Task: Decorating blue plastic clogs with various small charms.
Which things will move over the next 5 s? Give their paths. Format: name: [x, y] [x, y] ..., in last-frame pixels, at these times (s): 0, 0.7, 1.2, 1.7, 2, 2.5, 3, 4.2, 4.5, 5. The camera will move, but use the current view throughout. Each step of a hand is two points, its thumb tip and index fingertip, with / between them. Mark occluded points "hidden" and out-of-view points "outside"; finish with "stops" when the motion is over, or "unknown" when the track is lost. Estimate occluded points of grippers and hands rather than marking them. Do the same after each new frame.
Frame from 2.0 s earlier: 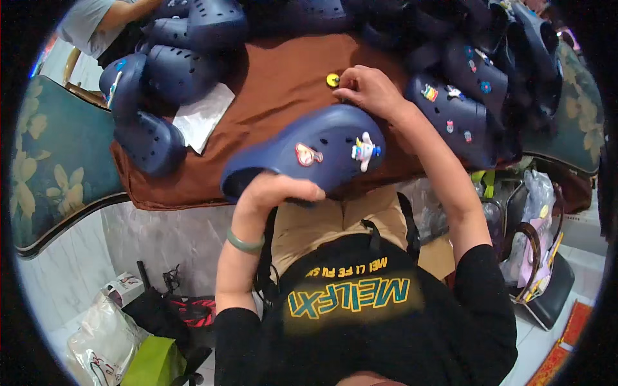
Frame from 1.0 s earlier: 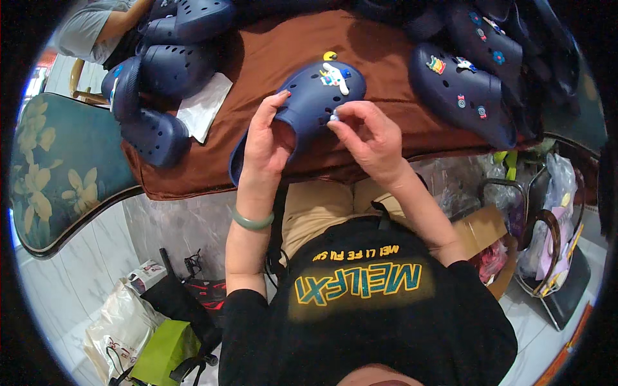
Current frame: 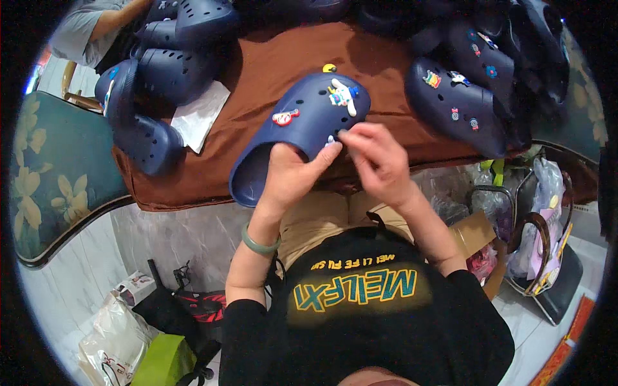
navy clog with white character and red charms: [299, 130] [298, 129] [301, 136] [294, 134] [288, 137] [288, 138] [289, 137] [307, 123] [314, 129] [426, 98]
small pale blue charm: [330, 140] [323, 133] [332, 147] [332, 140] [334, 141] [339, 146] [332, 146] [325, 131] [322, 141] [434, 123]
round yellow charm: [329, 68] [358, 57] [350, 132] [358, 128] [358, 128] [345, 132] [341, 129] [342, 115] [343, 121] [460, 91]
left hand: [339, 147]/[333, 130] [329, 139]/[324, 121] [336, 155]/[334, 133] [337, 148]/[335, 127] [336, 147]/[338, 128] [342, 156]/[342, 132] [338, 155]/[337, 135] [332, 137]/[330, 110] [328, 149]/[324, 121] [420, 183]/[430, 128]
right hand: [356, 151]/[345, 133] [359, 61]/[357, 54] [357, 131]/[352, 117] [365, 136]/[366, 123] [367, 137]/[367, 126] [367, 141]/[362, 127] [360, 139]/[360, 134] [346, 130]/[359, 89] [343, 134]/[367, 94] [374, 172]/[414, 124]

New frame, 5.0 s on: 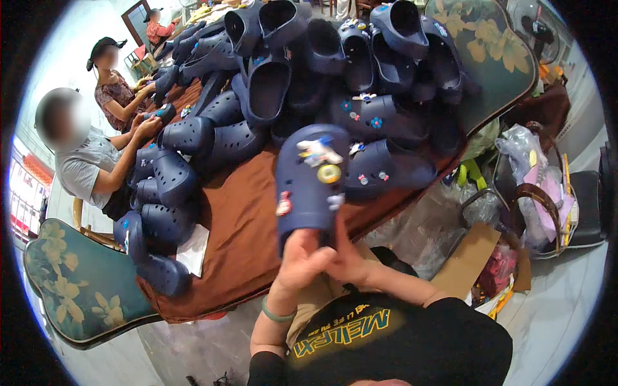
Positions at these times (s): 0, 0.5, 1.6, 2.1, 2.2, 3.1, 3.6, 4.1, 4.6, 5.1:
navy clog with white character and red charms: [311, 193] [377, 43] [367, 52] stops
round yellow charm: [328, 174] [386, 10] [373, 18] stops
navy clog for bunny and flower charms: [130, 234] [130, 234] [130, 234] [130, 234] [130, 234] [131, 241] [166, 226] [290, 266] [271, 237] [256, 235]
white bunny charm: hidden hidden [129, 233] [130, 235] [130, 235] [131, 237] [187, 290] [238, 250] [282, 190] [277, 206]
blue flower charm: hidden hidden hidden hidden hidden hidden [201, 260] [259, 239] [294, 207] [278, 225]
blue flower charm: [127, 224] [127, 224] [127, 224] hidden hidden hidden [169, 281] [260, 278] [259, 211] [250, 215]
pink and blue candy charm: hidden hidden hidden hidden hidden hidden hidden [279, 240] [290, 223] [266, 238]
left hand: [331, 250]/[327, 209] [328, 240]/[328, 229] [326, 248]/[325, 242] [331, 245]/[330, 239] [331, 245]/[330, 239] [128, 254]/[149, 233] [175, 293]/[171, 272] [225, 241]/[247, 230] [254, 253]/[256, 219] [232, 239]/[241, 248]
right hand: [313, 255]/[329, 208] [389, 71]/[396, 52] [461, 229]/[468, 188] [441, 279]/[442, 246] [439, 281]/[439, 247] [387, 301]/[376, 260] [360, 261]/[353, 256] [323, 268]/[307, 241] [300, 275]/[297, 250] [285, 203]/[277, 193]

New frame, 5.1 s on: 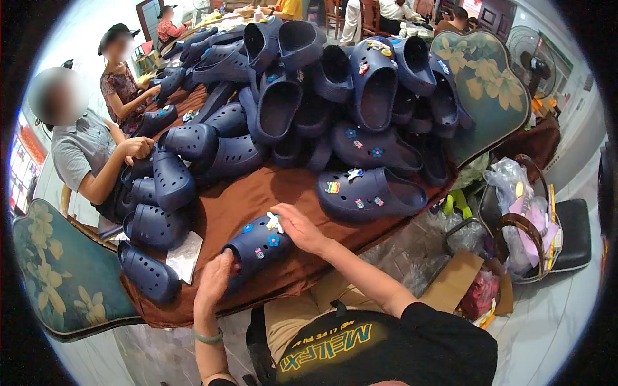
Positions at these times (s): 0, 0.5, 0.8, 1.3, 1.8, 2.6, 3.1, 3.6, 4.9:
navy clog for bunny and flower charms: [253, 249] [254, 257] [253, 257] [251, 259] [253, 255] [248, 261] [259, 266] [254, 257] [255, 257]
white bunny charm: [274, 223] [274, 223] [274, 222] [268, 219] [280, 199] [284, 205] stops
blue flower charm: [273, 241] [277, 242] [279, 242] [274, 239] [276, 239] [268, 226] hidden hidden hidden
blue flower charm: [247, 229] [249, 235] [247, 235] [244, 234] [246, 235] [244, 234] [241, 240] [240, 230] [260, 195]
pink and blue candy charm: [260, 253] [270, 259] [274, 258] [269, 254] [270, 253] [269, 254] [271, 259] [270, 256] [270, 248]
left hand: [227, 250]/[234, 260] [258, 254]/[263, 235] [265, 257]/[264, 234] [260, 254]/[262, 236] [259, 248]/[261, 235] [257, 247]/[260, 240] [257, 256]/[254, 245] [258, 254]/[254, 242] [260, 240]/[264, 240]
right hand: [281, 220]/[274, 209] [278, 234]/[273, 212] [284, 235]/[272, 211] [272, 224]/[268, 212] [278, 201]/[280, 198] [268, 224]/[265, 221] [242, 245]/[240, 238] [239, 231]/[246, 226] [244, 201]/[251, 203]

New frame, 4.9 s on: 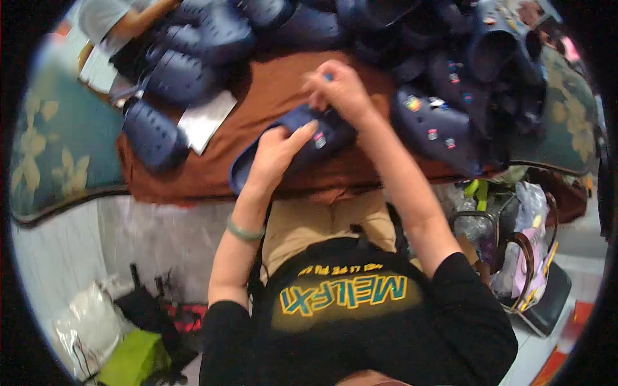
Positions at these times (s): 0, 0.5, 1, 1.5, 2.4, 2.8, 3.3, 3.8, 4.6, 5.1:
navy clog for bunny and flower charms: [293, 145] [289, 145] [296, 141] [282, 145] [281, 144] [286, 156] [287, 150] [290, 148] [290, 158] [286, 157]
white bunny charm: [348, 100] [348, 100] [348, 100] [349, 104] [328, 114] [321, 129] [320, 122] [325, 122] [328, 138] [318, 138]
blue flower charm: [327, 77] hidden hidden hidden hidden hidden [371, 128] stops
pink and blue candy charm: [320, 140] [316, 146] [314, 164] hidden hidden hidden hidden hidden hidden hidden
left hand: [314, 125]/[314, 129] [303, 131]/[308, 131] [299, 134]/[302, 135] [289, 139]/[297, 133] [306, 160]/[309, 129] [303, 180]/[304, 147] [278, 132]/[289, 124] [271, 133]/[286, 125] [291, 174]/[307, 166] [291, 175]/[305, 160]
right hand: [306, 76]/[313, 83] [309, 160]/[314, 134] [310, 165]/[316, 161] [360, 111]/[360, 104] [328, 118]/[331, 110] [319, 138]/[316, 108] [315, 127]/[316, 107] [346, 136]/[320, 123] [327, 144]/[326, 120] [311, 140]/[318, 111]

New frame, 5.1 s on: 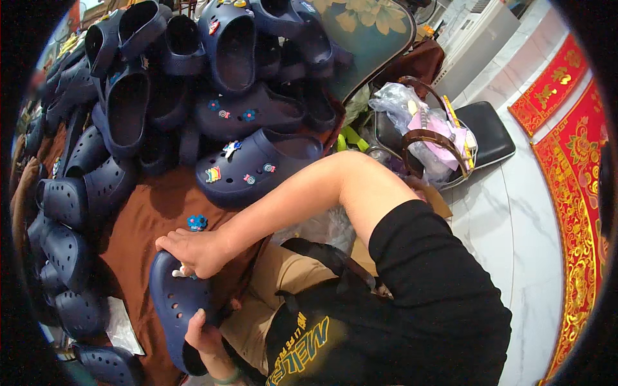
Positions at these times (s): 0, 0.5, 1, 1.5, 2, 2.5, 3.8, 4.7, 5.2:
navy clog for bunny and flower charms: [182, 304] [174, 291] [174, 303] [165, 303] [165, 303] [164, 305] [168, 305] [183, 315] [195, 320]
white bunny charm: [182, 271] [172, 254] [173, 261] [156, 261] [156, 261] [156, 261] [162, 259] hidden hidden
blue flower charm: [199, 235] [199, 235] [199, 235] [199, 235] [199, 235] [199, 235] [204, 245] [173, 330] [182, 326]
left hand: [197, 313]/[195, 290] [137, 292]/[147, 275] [133, 293]/[156, 270] [161, 294]/[163, 285] [149, 290]/[168, 284] [148, 292]/[172, 293] [187, 287]/[176, 282] [216, 291]/[199, 286] [222, 288]/[208, 281]
right hand: [181, 278]/[163, 251] [166, 223]/[159, 214] [206, 223]/[196, 215] [203, 226]/[193, 216] [205, 220]/[197, 217] [183, 289]/[174, 285] [214, 240]/[201, 233] [189, 310]/[180, 306] [195, 301]/[160, 301]

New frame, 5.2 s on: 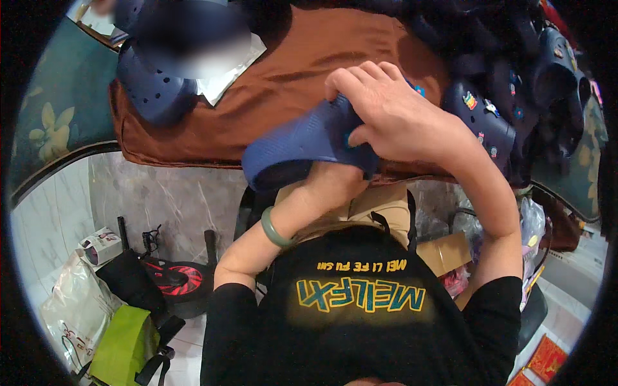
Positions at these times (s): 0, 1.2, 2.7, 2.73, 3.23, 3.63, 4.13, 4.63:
navy clog for bunny and flower charms: [311, 145] [331, 122] [323, 102] [326, 101] [331, 100] [423, 87] [490, 189] [598, 143]
white bunny charm: hidden [394, 106] [372, 69] [373, 68] [369, 71] [430, 49] [520, 171] hidden
blue flower charm: [419, 91] [423, 91] [327, 62] [329, 61] [331, 66] [397, 70] [493, 170] hidden
blue flower charm: [350, 141] [344, 121] [319, 68] [322, 67] [333, 73] [419, 109] [489, 190] hidden
pink and blue candy charm: hidden hidden [349, 102] [350, 102] [343, 108] [430, 115] [506, 210] hidden
left hand: [373, 159]/[377, 141] [371, 152]/[366, 137] [359, 109]/[353, 94] [360, 109]/[354, 94] [351, 112]/[348, 95] [441, 171]/[436, 120] [405, 165]/[406, 166] [388, 144]/[388, 143]
right hand: [358, 138]/[337, 96] [424, 97]/[423, 86] [429, 102]/[426, 94] [423, 109]/[420, 101] [405, 122]/[406, 115] [378, 180]/[420, 125] [467, 222]/[476, 210] [598, 166]/[597, 157]

